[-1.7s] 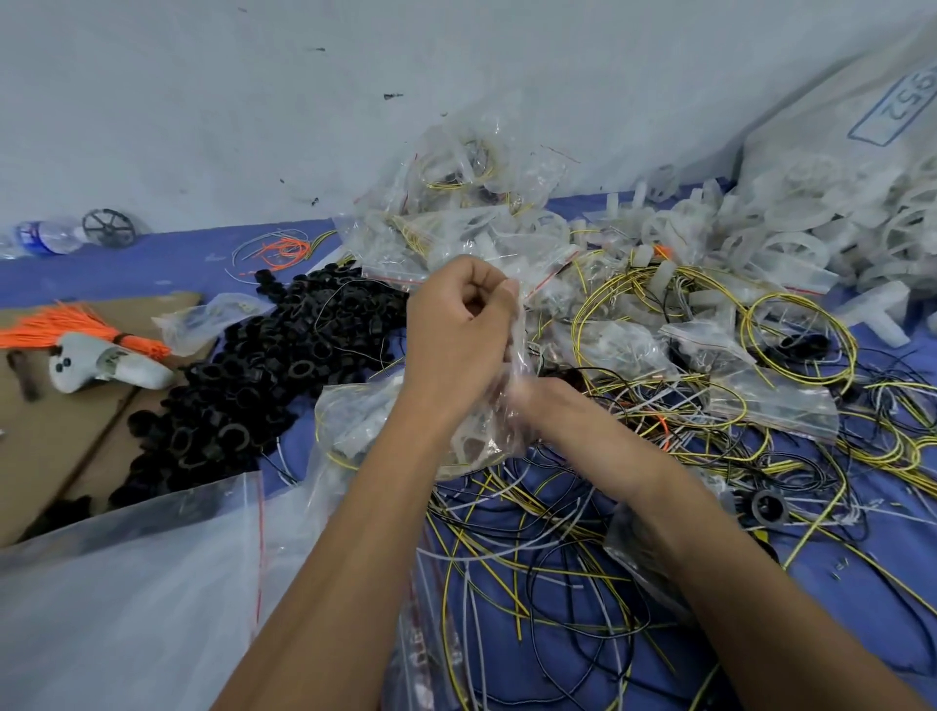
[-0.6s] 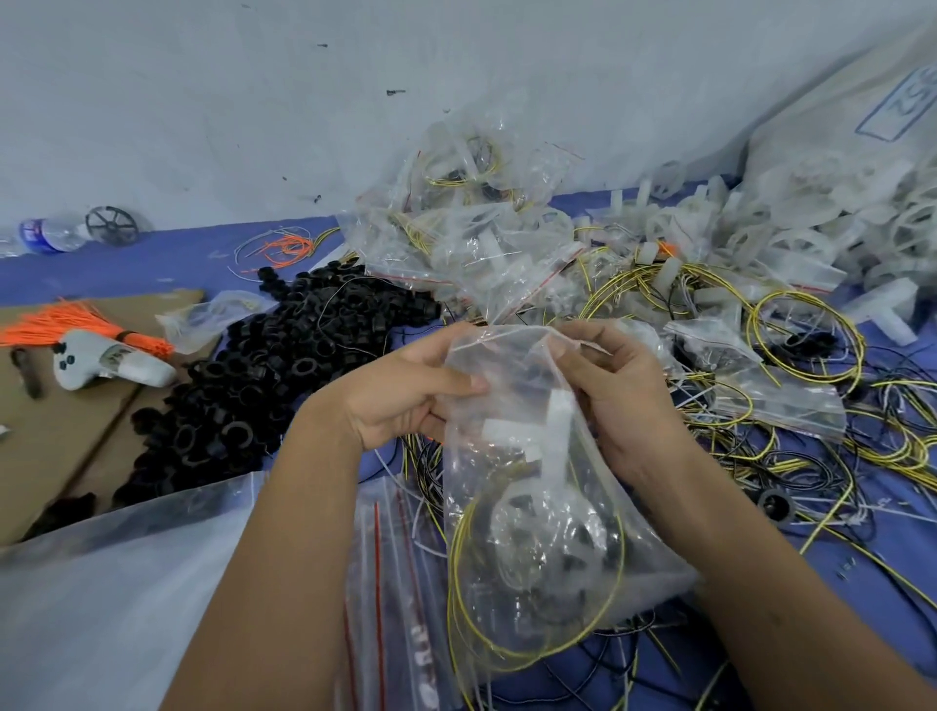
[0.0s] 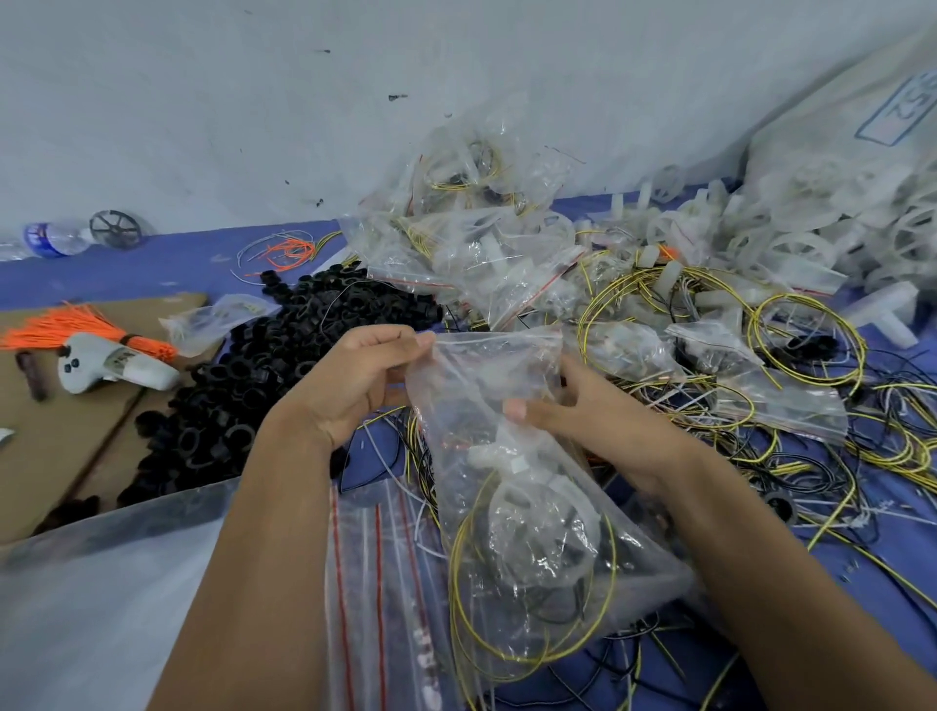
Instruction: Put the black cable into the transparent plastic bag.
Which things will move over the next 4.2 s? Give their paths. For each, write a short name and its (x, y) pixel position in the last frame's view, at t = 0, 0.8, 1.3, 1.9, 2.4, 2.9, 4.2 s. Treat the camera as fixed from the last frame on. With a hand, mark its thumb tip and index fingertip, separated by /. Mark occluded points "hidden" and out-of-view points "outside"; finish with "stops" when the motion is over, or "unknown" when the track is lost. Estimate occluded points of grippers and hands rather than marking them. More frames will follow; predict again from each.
clear zip bag filled with white wheel and yellow cable: (530, 506) (503, 524) (504, 522) (504, 527) (495, 531) (500, 538) (501, 539)
left hand: (441, 341)/(428, 364) (432, 343)/(417, 368) (433, 363)/(418, 393) (400, 375)/(382, 408) (413, 377)/(410, 348) (507, 381)/(505, 382) (504, 387)/(502, 384)
right hand: (500, 402)/(511, 372) (536, 354)/(533, 384) (540, 359)/(543, 363) (531, 364)/(532, 361) (519, 373)/(518, 369) (521, 370)/(512, 368) (515, 380)/(511, 380)

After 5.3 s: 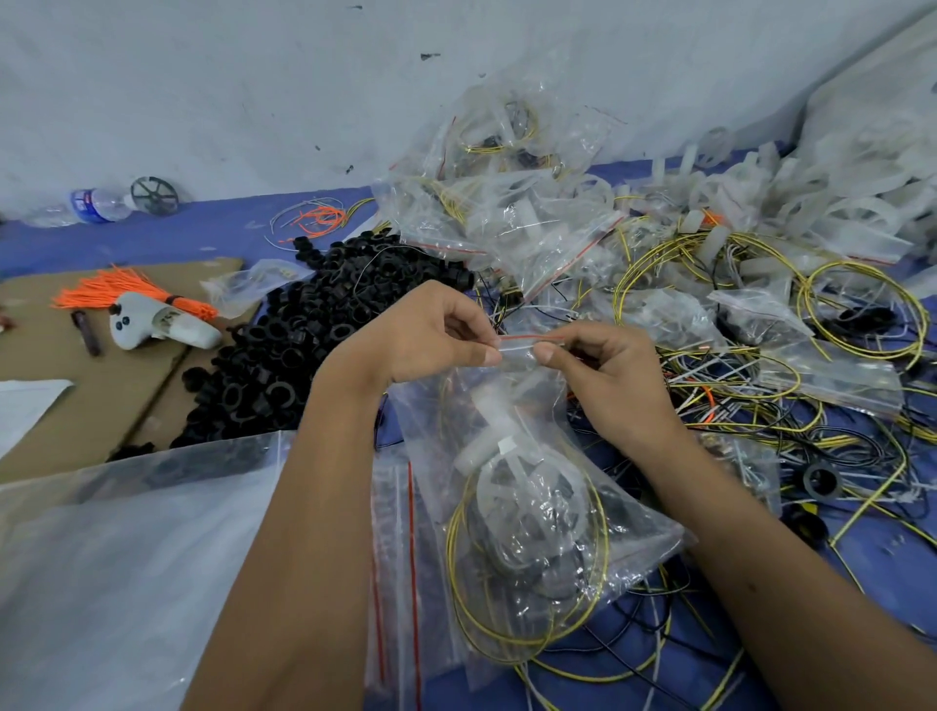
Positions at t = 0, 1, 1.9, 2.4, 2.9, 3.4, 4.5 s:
left hand: (492, 360)/(492, 354) (519, 346)/(515, 347) (509, 353)/(503, 356) (516, 365)/(508, 361) (473, 364)/(469, 357) (505, 358)/(499, 358) (494, 361)/(489, 360)
right hand: (537, 348)/(533, 348) (554, 338)/(551, 341) (543, 352)/(542, 347) (537, 362)/(533, 359) (541, 354)/(540, 346) (535, 361)/(540, 349) (534, 358)/(537, 343)

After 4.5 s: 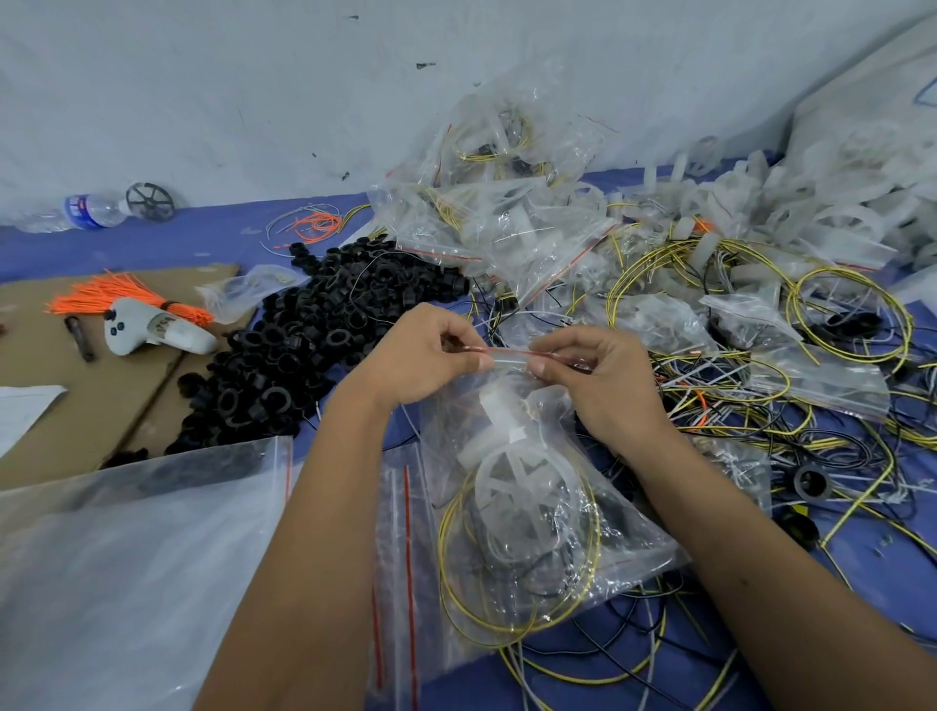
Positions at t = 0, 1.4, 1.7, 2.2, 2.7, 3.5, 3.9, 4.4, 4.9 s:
clear zip bag filled with white wheel and yellow cable: (527, 498) (527, 496) (527, 494) (532, 477) (457, 366) (544, 152) (560, 146) (545, 163) (545, 163)
clear zip bag with red seal line: (139, 561) (139, 561) (139, 561) (139, 561) (139, 561) (139, 561) (139, 561) (103, 595) (100, 589)
black plastic ring cap: (366, 424) (366, 424) (366, 424) (366, 424) (366, 424) (366, 424) (366, 424) (326, 428) (283, 433)
left hand: (489, 366)/(484, 364) (439, 356)/(435, 359) (435, 353)/(434, 350) (478, 372)/(473, 382) (447, 302)/(456, 304) (354, 324)/(349, 318) (348, 303)/(346, 302) (242, 250)/(254, 263) (216, 257)/(234, 273)
right hand: (529, 363)/(532, 348) (535, 360)/(539, 347) (539, 357)/(544, 343) (558, 336)/(564, 326) (501, 380)/(487, 333) (491, 201)/(493, 137) (501, 191)/(519, 141) (312, 522)/(314, 447) (274, 466)/(259, 465)

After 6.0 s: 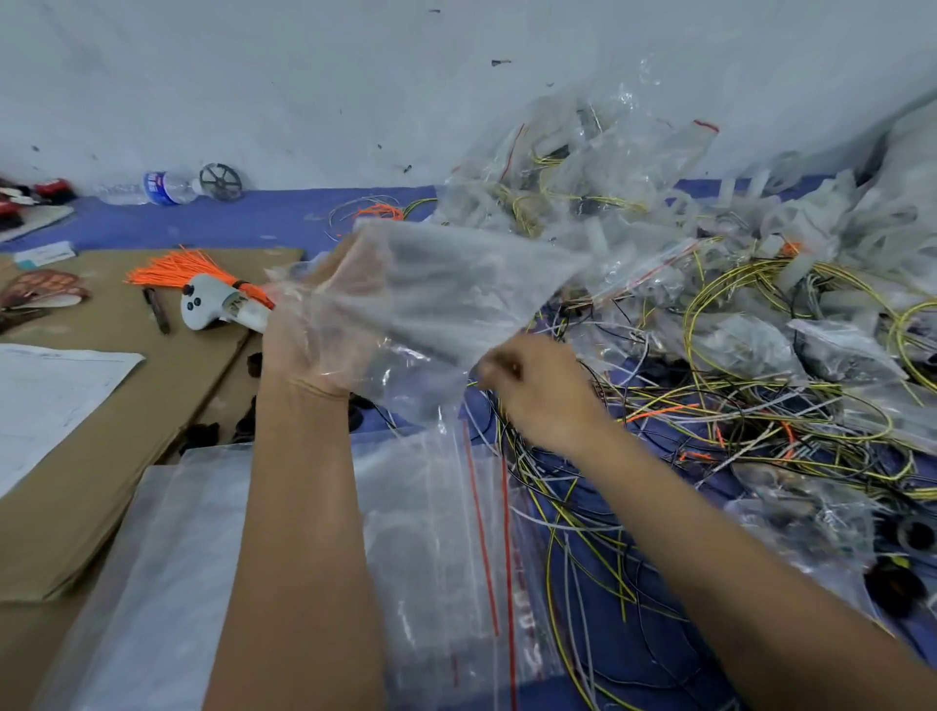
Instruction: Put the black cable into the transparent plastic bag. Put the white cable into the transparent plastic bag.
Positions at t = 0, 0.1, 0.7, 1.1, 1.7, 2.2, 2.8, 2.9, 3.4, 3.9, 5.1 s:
clear zip bag with red seal line: (425, 308) (439, 319) (548, 401) (559, 360) (559, 389) (560, 405) (537, 424) (543, 425) (555, 416) (556, 411) (548, 431)
black plastic ring cap: (508, 367) hidden hidden hidden hidden hidden (614, 381) (604, 391) hidden hidden (544, 439)

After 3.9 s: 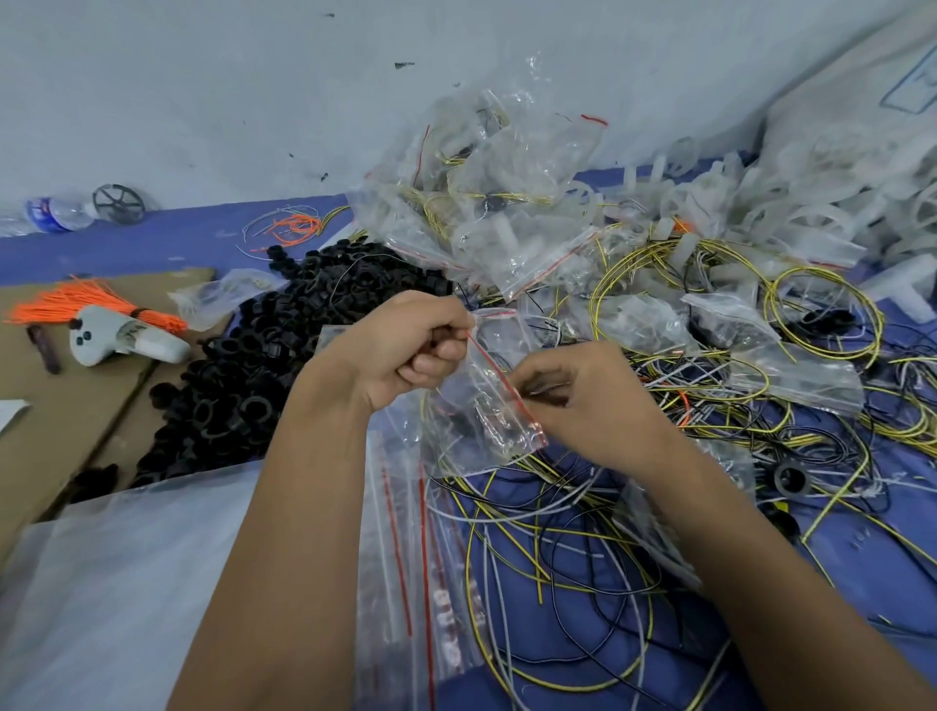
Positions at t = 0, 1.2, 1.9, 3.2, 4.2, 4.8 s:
clear zip bag with red seal line: (447, 408) (456, 428) (468, 430) (473, 420) (522, 442) (546, 420)
black plastic ring cap: hidden (478, 435) (478, 435) (469, 445) (465, 468) hidden
small clear packet of hardware: (710, 484) (710, 484) (715, 490) (543, 396) (542, 431) (494, 382)
left hand: (471, 325)/(454, 334) (518, 376)/(510, 390) (512, 380)/(508, 386) (524, 342)/(515, 341) (585, 345)/(575, 342) (588, 354)/(589, 354)
right hand: (504, 411)/(505, 402) (626, 380)/(655, 340) (654, 452)/(642, 447) (511, 399)/(504, 382) (528, 397)/(518, 400) (688, 300)/(669, 301)

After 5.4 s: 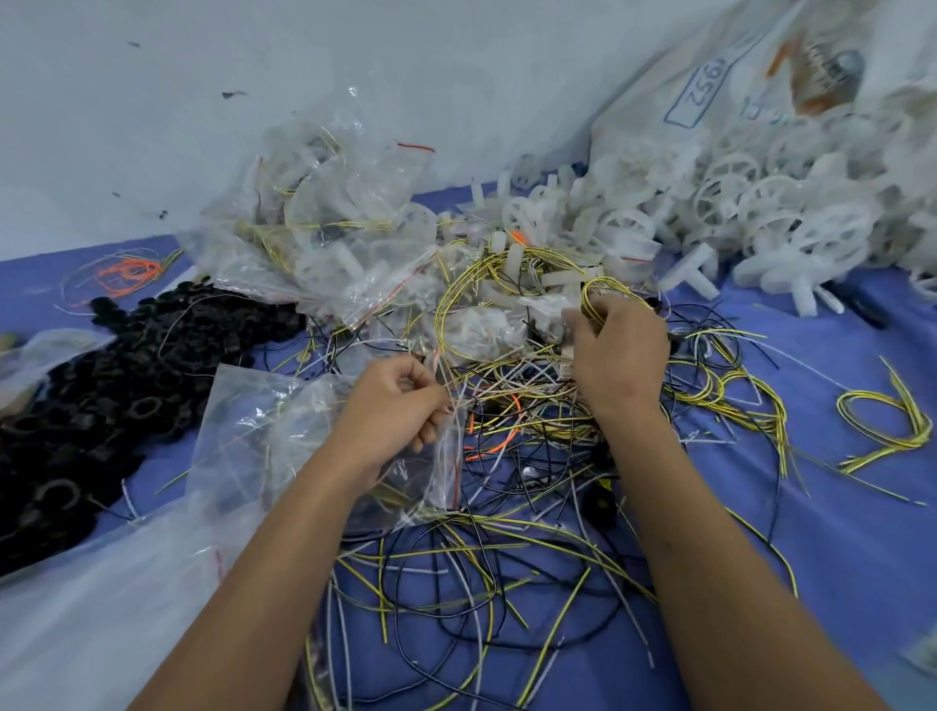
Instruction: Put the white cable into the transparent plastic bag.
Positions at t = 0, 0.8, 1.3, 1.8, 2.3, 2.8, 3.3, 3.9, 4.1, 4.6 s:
clear zip bag with red seal line: (315, 440) (260, 447) (218, 452) stops
coiled yellow cable: (615, 303) (486, 239) (458, 341) (448, 364) (422, 354) (382, 339) (418, 359) (432, 390) (434, 393) (441, 383)
left hand: (435, 399)/(433, 399) (387, 363)/(381, 352) (450, 364)/(455, 352) (432, 367)/(436, 369) (398, 361)/(398, 355) (371, 343)/(369, 335) (419, 388)/(414, 374) (436, 422)/(430, 414) (424, 406)/(433, 387) (426, 403)/(416, 348)
right hand: (573, 303)/(584, 328) (507, 215)/(502, 258) (476, 288)/(468, 318) (524, 293)/(500, 349) (501, 328)/(511, 374) (572, 324)/(587, 328) (432, 295)/(416, 293) (382, 372)/(375, 357) (398, 386)/(393, 381) (405, 377)/(412, 376)

